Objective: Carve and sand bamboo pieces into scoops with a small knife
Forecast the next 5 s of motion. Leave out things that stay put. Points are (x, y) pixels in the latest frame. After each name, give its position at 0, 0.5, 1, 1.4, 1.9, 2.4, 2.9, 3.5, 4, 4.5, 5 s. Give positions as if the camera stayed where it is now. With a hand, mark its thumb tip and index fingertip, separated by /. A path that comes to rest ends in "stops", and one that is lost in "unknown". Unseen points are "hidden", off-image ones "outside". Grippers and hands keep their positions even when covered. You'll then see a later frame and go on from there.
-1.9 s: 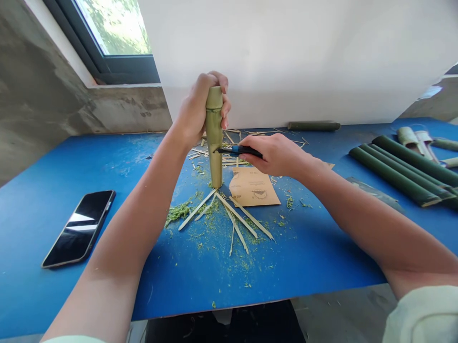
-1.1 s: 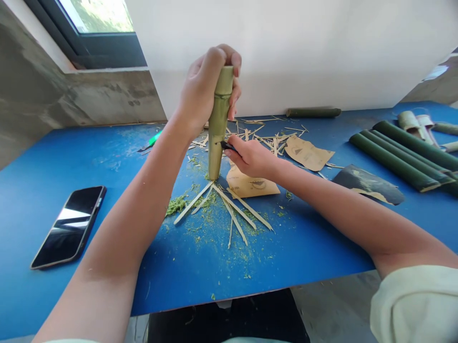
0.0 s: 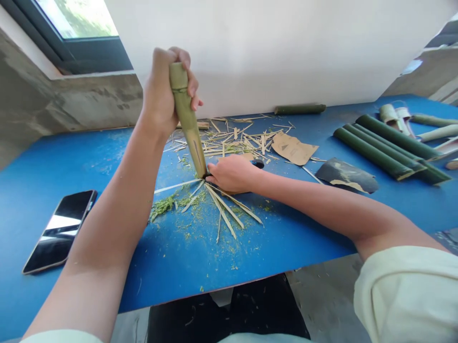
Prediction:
green bamboo tube with carved end: (190, 122) (183, 123) (195, 123) (195, 120) (192, 123) (184, 120) (174, 109) (157, 116) (148, 113) (186, 128) (194, 127)
black and blue utility knife: (230, 171) (223, 156) (220, 136) (218, 144) (220, 162) (222, 173) (222, 151) (223, 181) (235, 136) (222, 139) (221, 142)
left hand: (176, 50)/(189, 66) (162, 51)/(170, 66) (193, 50)/(204, 69) (188, 46)/(201, 71) (180, 48)/(197, 75) (157, 44)/(172, 55) (128, 38)/(135, 52) (90, 55)/(110, 62) (89, 31)/(103, 42) (180, 52)/(182, 72) (200, 56)/(204, 77)
right hand: (206, 177)/(215, 172) (215, 159)/(219, 158) (208, 138)/(209, 131) (207, 146)/(213, 142) (209, 165)/(214, 161) (211, 177)/(216, 172) (205, 154)/(209, 145) (210, 181)/(213, 181) (223, 143)/(225, 127) (211, 142)/(211, 137) (211, 143)/(212, 139)

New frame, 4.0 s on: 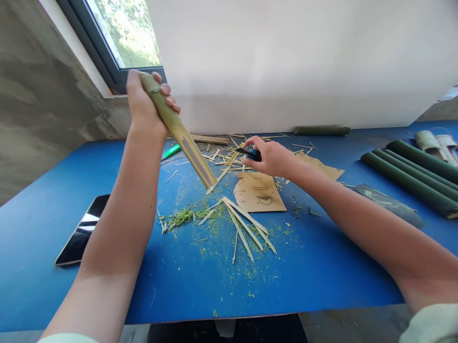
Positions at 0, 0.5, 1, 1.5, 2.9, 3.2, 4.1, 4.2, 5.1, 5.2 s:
green bamboo tube with carved end: (179, 131) (213, 148) (222, 148) (219, 144) (216, 147) (216, 147) (215, 144) (219, 145) stops
black and blue utility knife: (255, 155) (244, 158) (242, 161) (239, 160) (236, 179) (238, 193) (244, 154) (241, 154) (240, 168) (239, 167)
left hand: (146, 69)/(156, 78) (218, 87)/(218, 103) (236, 91)/(237, 108) (224, 88)/(232, 107) (222, 88)/(222, 102) (224, 90)/(224, 106) (221, 75)/(223, 101) (232, 71)/(230, 104) (233, 86)/(235, 104) (233, 87)/(234, 106)
right hand: (243, 161)/(245, 146) (234, 161)/(233, 156) (233, 163)/(233, 157) (228, 160)/(232, 157) (222, 181)/(227, 181) (224, 195)/(229, 190) (233, 156)/(235, 152) (231, 155)/(231, 149) (228, 169)/(231, 165) (228, 168)/(230, 164)

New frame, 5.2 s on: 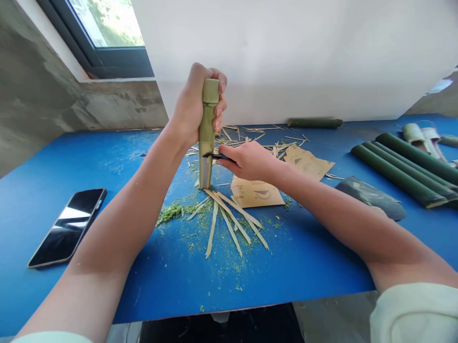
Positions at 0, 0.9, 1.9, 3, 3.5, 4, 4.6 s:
green bamboo tube with carved end: (207, 134) (199, 139) (197, 160) (209, 207) (204, 207) stops
black and blue utility knife: (230, 160) (234, 159) (260, 178) (264, 184) (239, 203) (301, 188) (240, 209)
left hand: (220, 68)/(222, 90) (187, 54)/(196, 84) (144, 104)/(149, 120) (185, 216)/(180, 208) (186, 214)/(182, 207) (186, 214)/(182, 207) (185, 210)/(180, 208)
right hand: (218, 161)/(221, 157) (220, 158)/(229, 161) (232, 182)/(232, 178) (247, 188)/(250, 184) (231, 206)/(235, 202) (278, 201)/(281, 193) (223, 219)/(220, 204)

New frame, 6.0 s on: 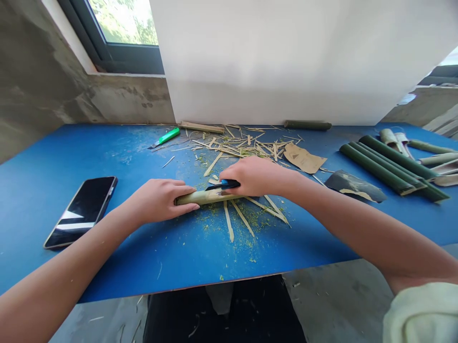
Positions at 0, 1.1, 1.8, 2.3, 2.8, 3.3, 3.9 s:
black and blue utility knife: (233, 184) (239, 191) (259, 192) (265, 196) (270, 202) (257, 199) (258, 200)
left hand: (197, 205)/(193, 198) (204, 210)/(198, 206) (241, 241)/(238, 241) (243, 245)/(242, 247) (239, 237)/(249, 238) (242, 236)/(248, 238) (238, 234)/(245, 237)
right hand: (226, 191)/(229, 188) (228, 191)/(233, 191) (235, 183)/(239, 191) (230, 188)/(232, 195) (231, 195)/(232, 201) (224, 191)/(225, 199) (223, 194)/(225, 198)

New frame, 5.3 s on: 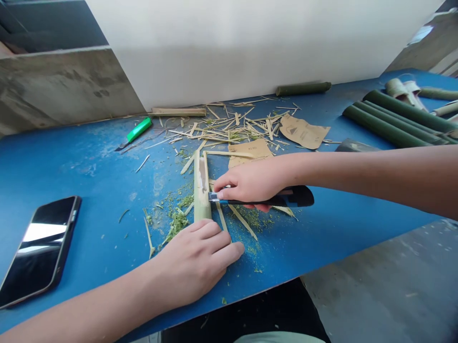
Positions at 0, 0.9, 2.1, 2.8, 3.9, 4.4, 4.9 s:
black and blue utility knife: (261, 198) (265, 157) (224, 187) (226, 184) (230, 169) (233, 198) (232, 191)
right hand: (217, 200)/(219, 207) (228, 159)/(228, 155) (199, 204)/(203, 196) (203, 198)/(200, 191) (215, 176)/(214, 173) (196, 198)/(207, 205) (207, 201)/(216, 200)

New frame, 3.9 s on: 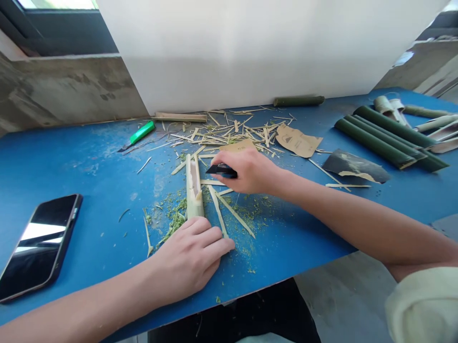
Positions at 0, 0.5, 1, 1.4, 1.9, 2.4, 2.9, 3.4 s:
green bamboo tube with carved end: (194, 195) (194, 197) (200, 198) (201, 198) (198, 199) (198, 195) (196, 195) (195, 205)
black and blue utility knife: (229, 172) (231, 200) (230, 194) (228, 199) (219, 198) (240, 218) (302, 122) (232, 147)
left hand: (225, 248)/(232, 250) (225, 252)/(231, 254) (224, 250)/(232, 258) (224, 253)/(235, 258) (224, 251)/(236, 255) (220, 247)/(230, 253) (222, 248)/(228, 251) (203, 218)/(198, 205)
right hand: (214, 179)/(214, 176) (196, 199)/(206, 206) (206, 202)/(215, 201) (208, 201)/(210, 198) (201, 199)/(212, 201) (210, 184)/(217, 187) (262, 121)/(277, 119) (221, 151)/(216, 137)

